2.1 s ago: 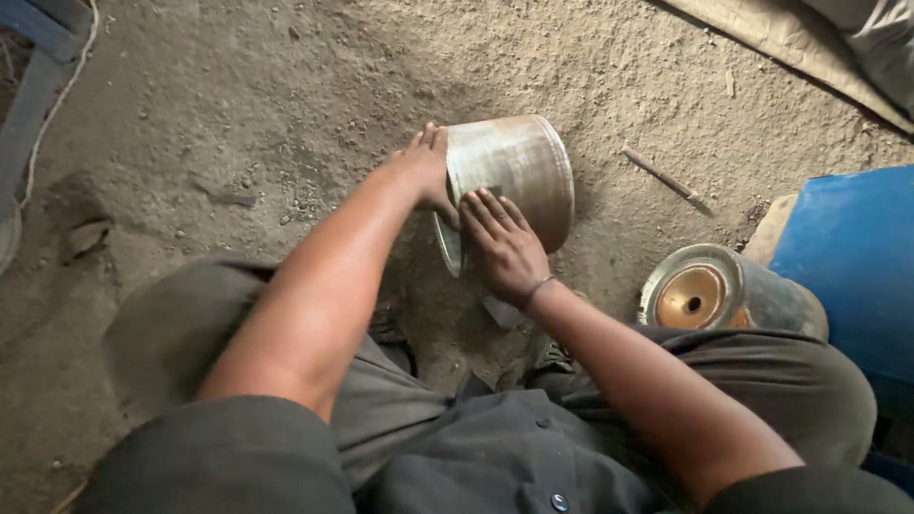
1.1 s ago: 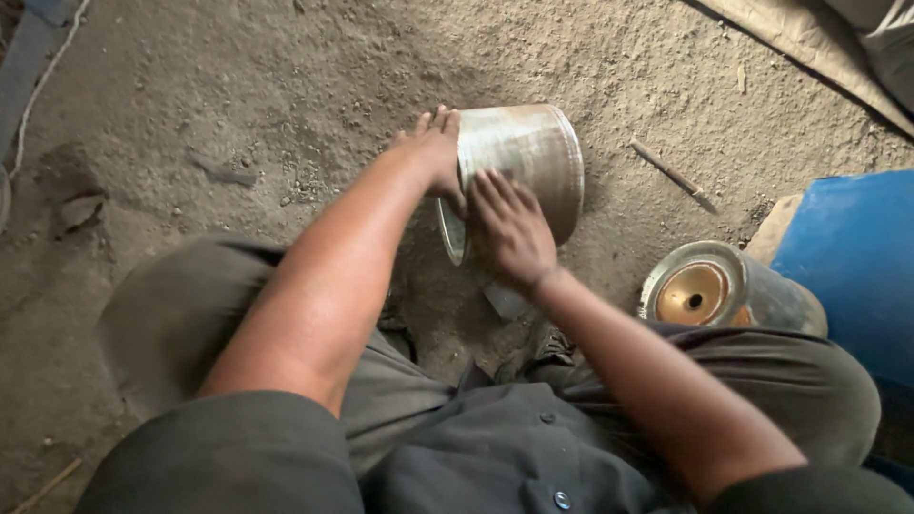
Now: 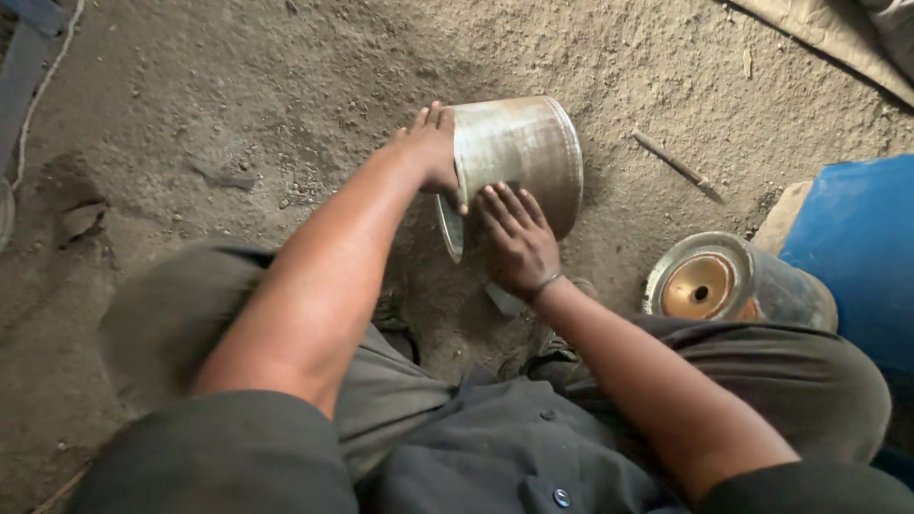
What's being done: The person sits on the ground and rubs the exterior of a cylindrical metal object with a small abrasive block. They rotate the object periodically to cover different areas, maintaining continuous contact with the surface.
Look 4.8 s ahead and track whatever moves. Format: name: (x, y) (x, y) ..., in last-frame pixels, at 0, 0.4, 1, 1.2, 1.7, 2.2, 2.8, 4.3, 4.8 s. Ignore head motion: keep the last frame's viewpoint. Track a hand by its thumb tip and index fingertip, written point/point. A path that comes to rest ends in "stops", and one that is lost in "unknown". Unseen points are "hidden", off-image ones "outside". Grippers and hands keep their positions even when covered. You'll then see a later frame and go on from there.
silver metal cylinder with flared rim: (511, 170) (512, 172) (509, 169) (511, 167) (510, 166) (510, 170) (503, 173) (499, 181) (501, 185)
small dark abrasive block: (506, 190) hidden hidden hidden hidden hidden (500, 148) hidden hidden
left hand: (460, 213)/(444, 104) (465, 206)/(442, 100) (458, 206)/(436, 101) (453, 206)/(442, 99) (455, 195)/(440, 96) (461, 198)/(446, 100) (452, 200)/(440, 99) (448, 221)/(435, 114) (451, 228)/(444, 116)
right hand: (483, 228)/(480, 193) (463, 157)/(461, 132) (449, 186)/(460, 143) (475, 231)/(467, 194) (477, 241)/(471, 197) (463, 175)/(461, 139) (464, 173)/(470, 146) (538, 136)/(536, 135) (523, 142)/(523, 144)

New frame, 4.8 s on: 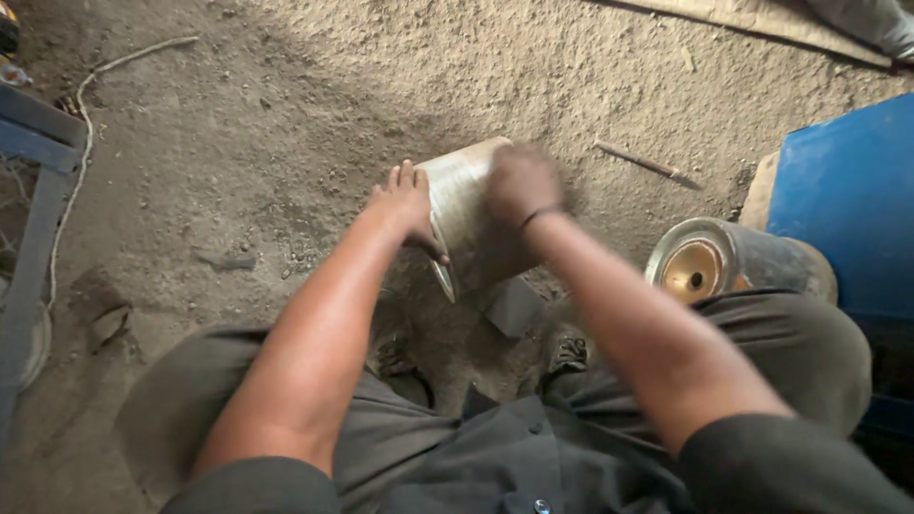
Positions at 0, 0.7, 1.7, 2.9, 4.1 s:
right hand: (493, 173)/(494, 174) (495, 191)/(493, 190) (501, 199)/(495, 163) (449, 229)/(440, 209) (477, 210)/(472, 194)

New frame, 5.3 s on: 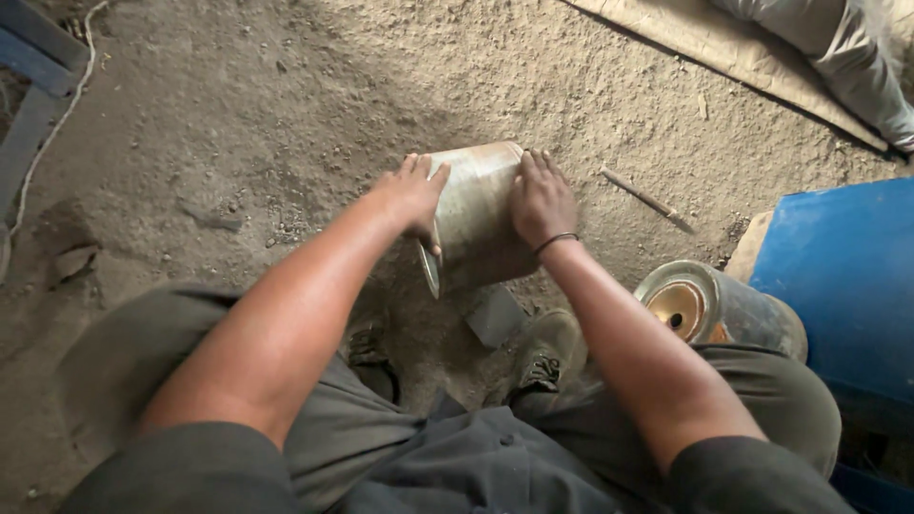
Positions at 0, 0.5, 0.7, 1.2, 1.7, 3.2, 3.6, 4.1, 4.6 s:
silver metal cylinder with flared rim: (478, 217) (476, 215) (483, 214) (482, 212) (483, 212) (462, 197) (463, 207) (469, 215) (471, 217)
small dark abrasive block: hidden hidden hidden hidden hidden (498, 188) (521, 187) (519, 191) (481, 204)
left hand: (433, 256)/(444, 161) (433, 254)/(447, 158) (435, 246)/(447, 156) (437, 247)/(444, 155) (437, 245)/(444, 154) (456, 192)/(450, 160) (456, 234)/(447, 161) (464, 258)/(461, 167) (448, 242)/(455, 160)
right hand: (512, 183)/(514, 174) (508, 187)/(506, 185) (462, 226)/(444, 192) (473, 211)/(470, 195) (490, 202)/(488, 186) (482, 202)/(491, 180) (508, 190)/(522, 174) (504, 203)/(529, 169) (481, 215)/(472, 206)

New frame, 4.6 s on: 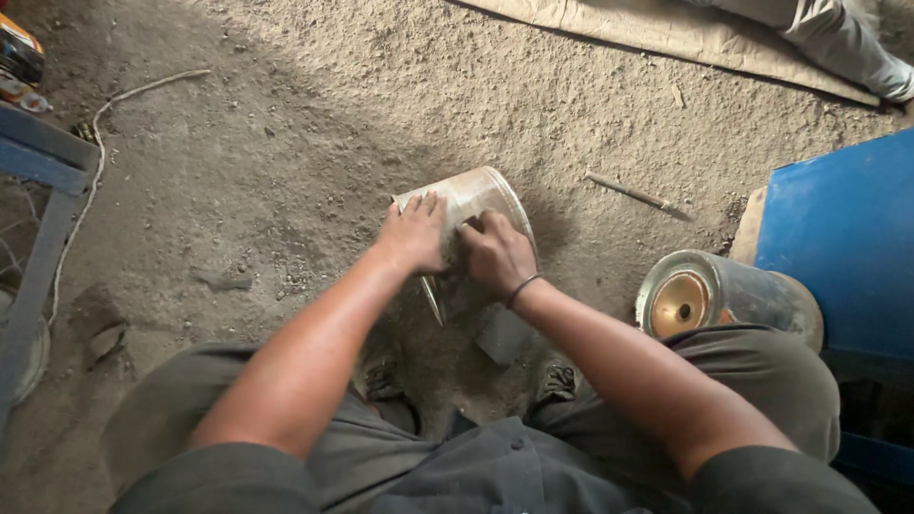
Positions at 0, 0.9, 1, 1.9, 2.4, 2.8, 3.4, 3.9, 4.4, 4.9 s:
small dark abrasive block: (473, 227) (457, 236) (461, 233) (504, 205) (528, 189) (487, 221) (485, 188) hidden hidden hidden
left hand: (448, 268)/(443, 188) (440, 255)/(445, 180) (443, 280)/(437, 196) (442, 276)/(438, 196) (450, 280)/(442, 192) (452, 275)/(441, 191) (461, 263)/(455, 179) (462, 225)/(463, 178) (452, 256)/(453, 189) (455, 258)/(455, 184)
right hand: (474, 237)/(465, 230) (466, 242)/(453, 231) (483, 222)/(484, 217) (493, 207)/(495, 204) (514, 198)/(515, 200) (473, 241)/(471, 230) (476, 203)/(478, 195) (483, 172)/(481, 168) (479, 189)/(475, 166) (483, 215)/(478, 196)

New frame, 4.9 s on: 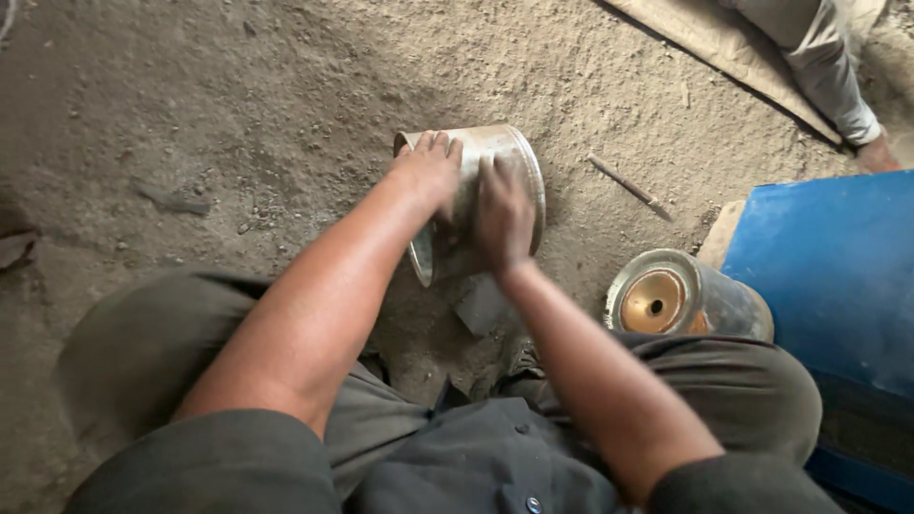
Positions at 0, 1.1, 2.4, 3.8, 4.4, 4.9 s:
silver metal cylinder with flared rim: (471, 203) (474, 202) (469, 203) (453, 201) stops
small dark abrasive block: hidden (484, 211) hidden (521, 177) (511, 173) (521, 183)
left hand: (444, 219)/(455, 140) (448, 206)/(459, 136) (435, 242)/(458, 137) (423, 210)/(445, 169) (447, 248)/(451, 151) (449, 244)/(468, 150)
right hand: (484, 180)/(484, 159) (469, 224)/(473, 197) (527, 163)/(530, 150) (501, 191)/(527, 165) (501, 172)/(516, 169) (507, 185)/(526, 168)

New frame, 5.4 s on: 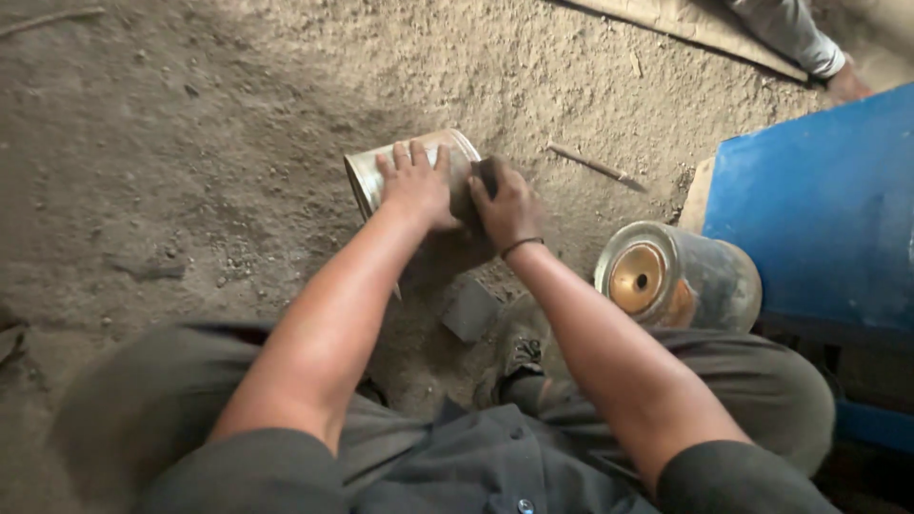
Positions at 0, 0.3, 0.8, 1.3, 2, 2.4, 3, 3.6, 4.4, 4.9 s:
small dark abrasive block: (486, 176) (492, 193) (496, 213) (483, 193) (481, 232) (475, 156) (478, 174) (475, 196) (480, 187) (480, 210)
left hand: (461, 231)/(440, 140) (456, 236)/(464, 151) (467, 248)/(456, 157) (467, 251)/(455, 150) (464, 251)/(450, 153) (463, 252)/(452, 153) (466, 249)/(454, 148) (461, 235)/(451, 141) (456, 244)/(456, 153) (459, 253)/(455, 150)
right hand: (472, 179)/(489, 162) (477, 191)/(493, 176) (484, 217)/(498, 209) (473, 192)/(478, 181) (477, 227)/(481, 219) (470, 155)/(475, 155) (470, 169)/(476, 172) (473, 193)/(478, 192) (477, 179)/(484, 184) (478, 207)/(484, 202)

